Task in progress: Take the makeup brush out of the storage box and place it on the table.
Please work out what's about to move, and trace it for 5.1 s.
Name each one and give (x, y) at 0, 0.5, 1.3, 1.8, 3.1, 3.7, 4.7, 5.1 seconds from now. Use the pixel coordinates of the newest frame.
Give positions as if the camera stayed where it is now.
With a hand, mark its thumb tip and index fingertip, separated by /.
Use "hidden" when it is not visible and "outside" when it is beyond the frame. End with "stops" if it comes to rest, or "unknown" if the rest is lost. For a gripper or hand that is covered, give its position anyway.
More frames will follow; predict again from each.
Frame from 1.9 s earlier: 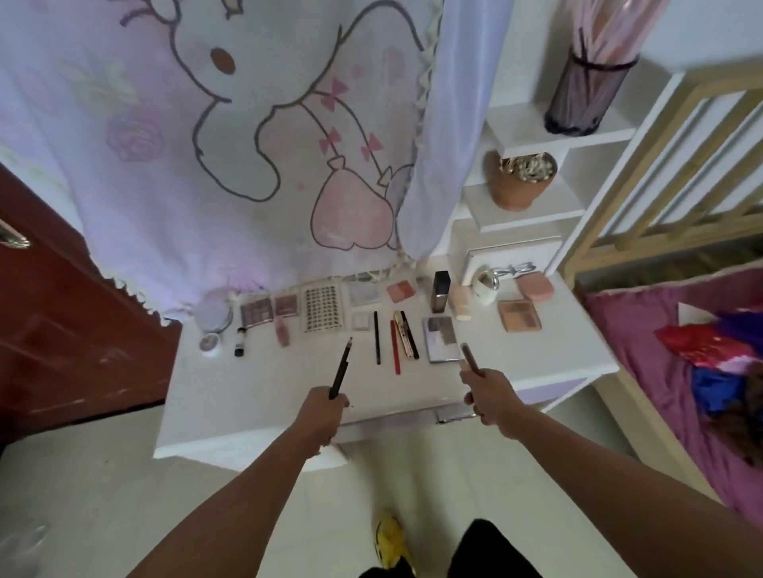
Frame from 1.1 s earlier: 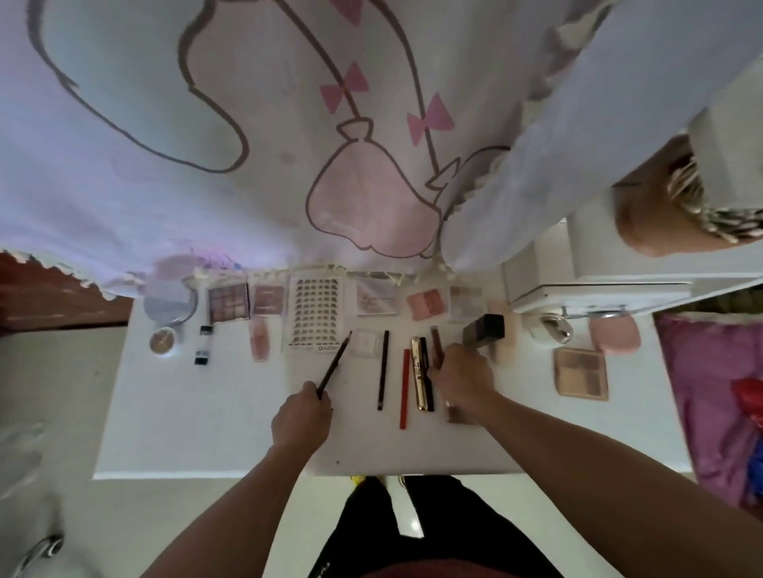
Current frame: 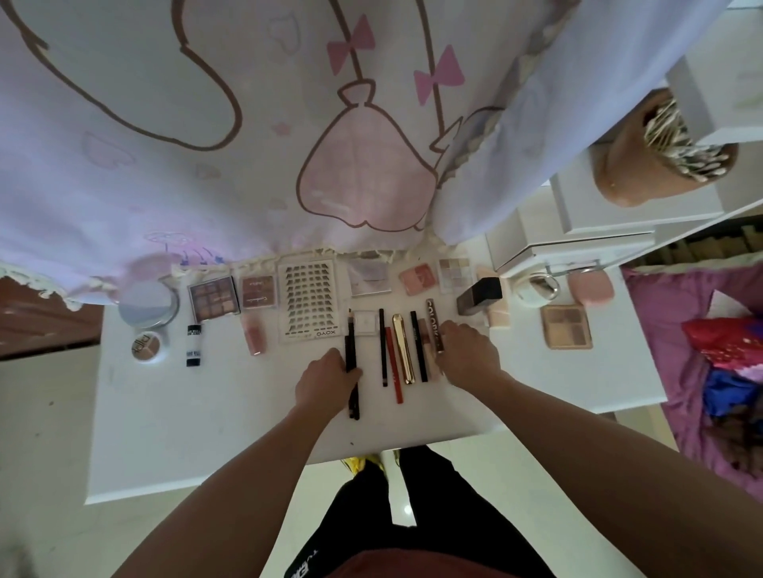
long black makeup pencil: (353, 358) (350, 361) (370, 374) hidden hidden hidden hidden hidden
short black eyeliner pen: (349, 375) (344, 375) (364, 388) hidden hidden hidden hidden hidden
left hand: (355, 368)/(341, 375) (357, 372)/(339, 388) outside outside unknown
right hand: (442, 346)/(444, 337) (451, 369)/(450, 354) (356, 463)/(343, 440) outside unknown

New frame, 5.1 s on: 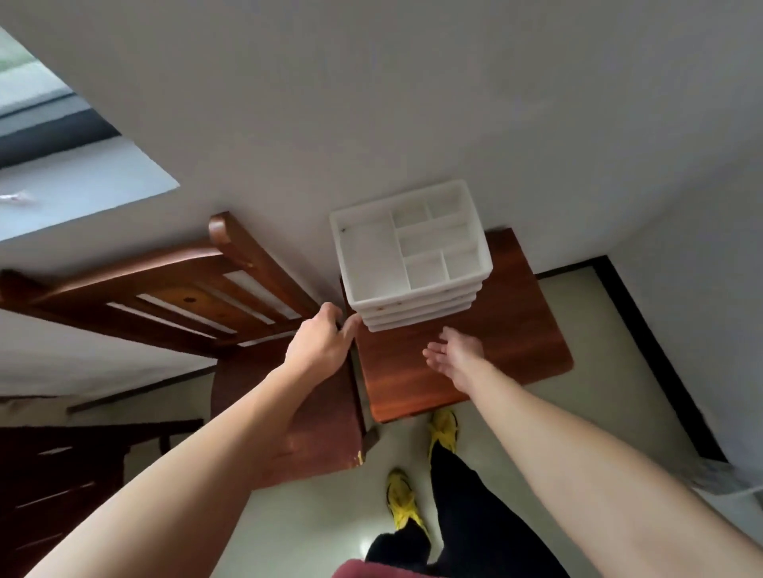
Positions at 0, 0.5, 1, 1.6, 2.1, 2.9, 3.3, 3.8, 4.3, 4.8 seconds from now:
clear plastic drawer: (420, 316) (429, 318) (428, 335) (431, 346) stops
slim white makeup brush: hidden hidden hidden (403, 326) (403, 326) (403, 326) (428, 314) (473, 319) (492, 347) (498, 351)
beige concealer with black cap: hidden hidden hidden (414, 323) (414, 323) hidden hidden (466, 290) (494, 324) (501, 329)
white tube with black ends: hidden hidden hidden (405, 335) (405, 335) (405, 335) (405, 335) (405, 335) (405, 335) (460, 308)
left hand: (358, 312)/(342, 321) (354, 283)/(348, 298) (355, 281)/(348, 297) (354, 287)/(346, 297) (359, 289)/(351, 306) (382, 378)/(383, 372) (382, 378)/(392, 365) (402, 360)/(414, 341) (418, 347)/(432, 332) (432, 338)/(452, 315)
right hand: (442, 331)/(436, 339) (440, 304)/(430, 304) (456, 333)/(438, 336) (467, 361)/(443, 364) (463, 337)/(465, 333) (433, 342)/(422, 330) (439, 338)/(444, 338) (475, 356)/(472, 356) (488, 377)/(494, 393) (491, 378)/(492, 392)

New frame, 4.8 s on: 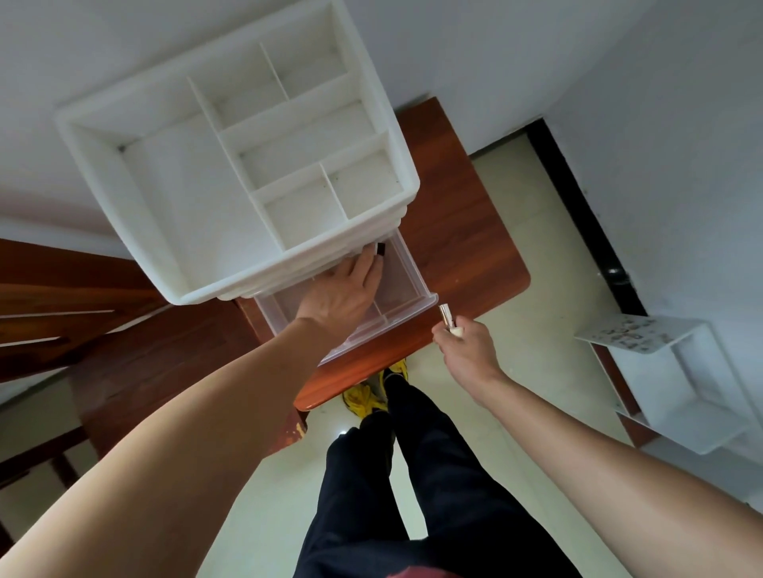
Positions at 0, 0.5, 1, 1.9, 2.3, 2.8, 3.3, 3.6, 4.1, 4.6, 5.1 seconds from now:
clear plastic drawer: (351, 300) (351, 300) (337, 284) (293, 327) (293, 327) hidden hidden hidden hidden hidden hidden
slim white makeup brush: (447, 317) (424, 354) (355, 332) (261, 454) outside outside outside outside outside outside outside
beige concealer with black cap: (457, 331) (425, 383) (326, 386) hidden hidden hidden hidden hidden hidden hidden hidden
left hand: (351, 290)/(374, 252) (326, 307)/(338, 273) (231, 330)/(225, 304) (99, 531)/(99, 515) outside outside outside outside outside outside outside
right hand: (437, 328)/(442, 343) (410, 341)/(402, 336) (348, 308)/(345, 303) (313, 385)/(314, 394) outside/(187, 568) outside outside outside outside outside outside

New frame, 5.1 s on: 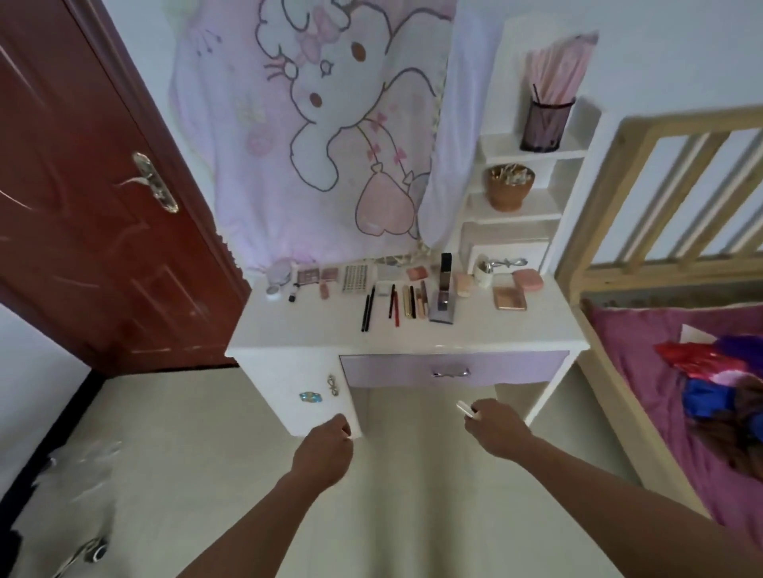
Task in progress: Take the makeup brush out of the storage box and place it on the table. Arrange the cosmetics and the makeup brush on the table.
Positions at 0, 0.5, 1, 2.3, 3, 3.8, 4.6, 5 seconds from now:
slim white makeup brush: (466, 409) (418, 314) (379, 299) (383, 298) (388, 302) stops
slim pink lip tube: (347, 435) hidden hidden (335, 292) (335, 305) stops
dark nine-shade eyeshadow palette: (309, 277) (309, 277) (309, 277) (309, 277) (309, 277) (309, 277) (298, 258) (290, 249)
left hand: (338, 438)/(346, 437) (330, 321)/(335, 322) (336, 301)/(336, 301) (340, 302)/(330, 296) (330, 306)/(327, 304) (269, 295)/(266, 293) (274, 292)/(276, 291) (272, 297)/(272, 298)
right hand: (470, 421)/(479, 429) (415, 319)/(417, 322) (378, 294)/(384, 298) (369, 305)/(385, 295) (380, 303)/(385, 303) (315, 286)/(317, 281) (300, 284)/(303, 284) (302, 286)/(306, 283)

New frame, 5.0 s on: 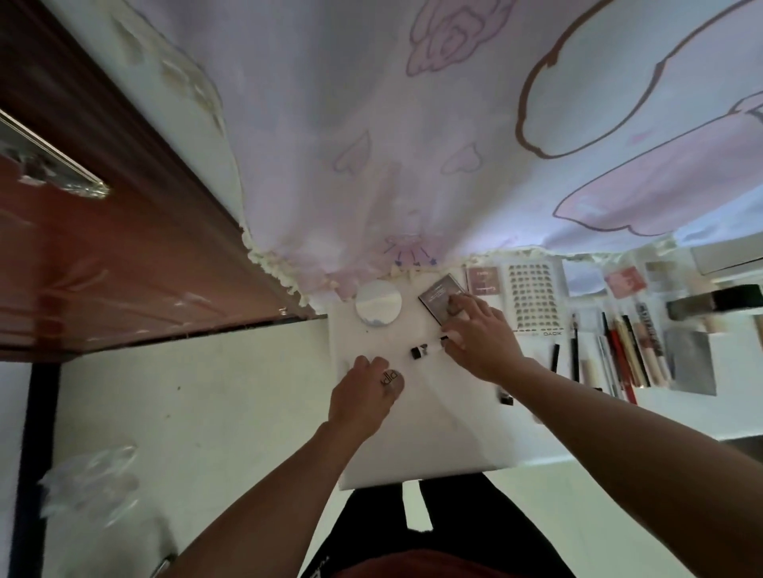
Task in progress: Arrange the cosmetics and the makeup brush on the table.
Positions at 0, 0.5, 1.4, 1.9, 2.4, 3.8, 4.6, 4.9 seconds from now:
white tube with black ends: (429, 348) (455, 344) (476, 346) (488, 347) stops
dark nine-shade eyeshadow palette: (444, 299) (462, 293) stops
round loose powder jar: (379, 304) (379, 304) (389, 322) (400, 309) (387, 301) (380, 315) (374, 327) (371, 327)
round silver powder jar lid: (379, 301) (379, 301) (390, 319) (402, 305) (390, 298) (391, 313) (386, 324) (383, 324)
left hand: (400, 378)/(387, 364) (375, 349)/(360, 331) (398, 345)/(377, 300) (401, 344)/(376, 295) (392, 316)/(378, 289) (382, 293)/(393, 295) (374, 303)/(391, 306) (366, 304)/(386, 307)
right hand: (446, 343)/(444, 327) (463, 352)/(463, 334) (450, 312)/(456, 323) (416, 306)/(419, 314) (404, 304)/(396, 315) (397, 352)/(391, 276) (392, 361)/(386, 286) (389, 360)/(389, 297)

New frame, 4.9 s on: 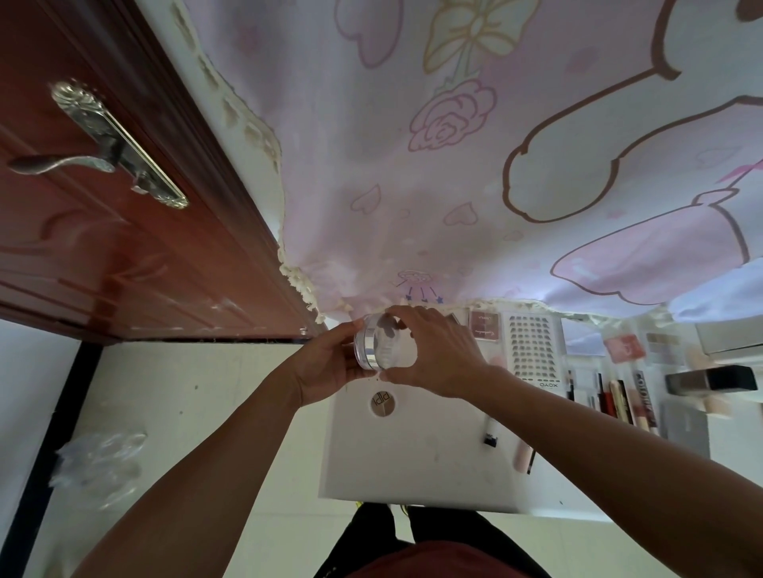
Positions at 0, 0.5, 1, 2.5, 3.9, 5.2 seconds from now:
round loose powder jar: (368, 342) (369, 344) (369, 347) (360, 349) (368, 331) (378, 322)
round silver powder jar lid: (379, 341) (380, 343) (380, 346) (382, 347) (414, 366) (376, 367)
left hand: (367, 321)/(386, 328) (365, 322)/(385, 330) (369, 324)/(386, 335) (359, 329)/(376, 338) (353, 325)/(357, 333) (323, 387)/(329, 390)
right hand: (378, 372)/(388, 319) (380, 375)/(382, 314) (379, 378)/(385, 324) (383, 377)/(383, 318) (413, 390)/(422, 344) (385, 387)/(379, 344)

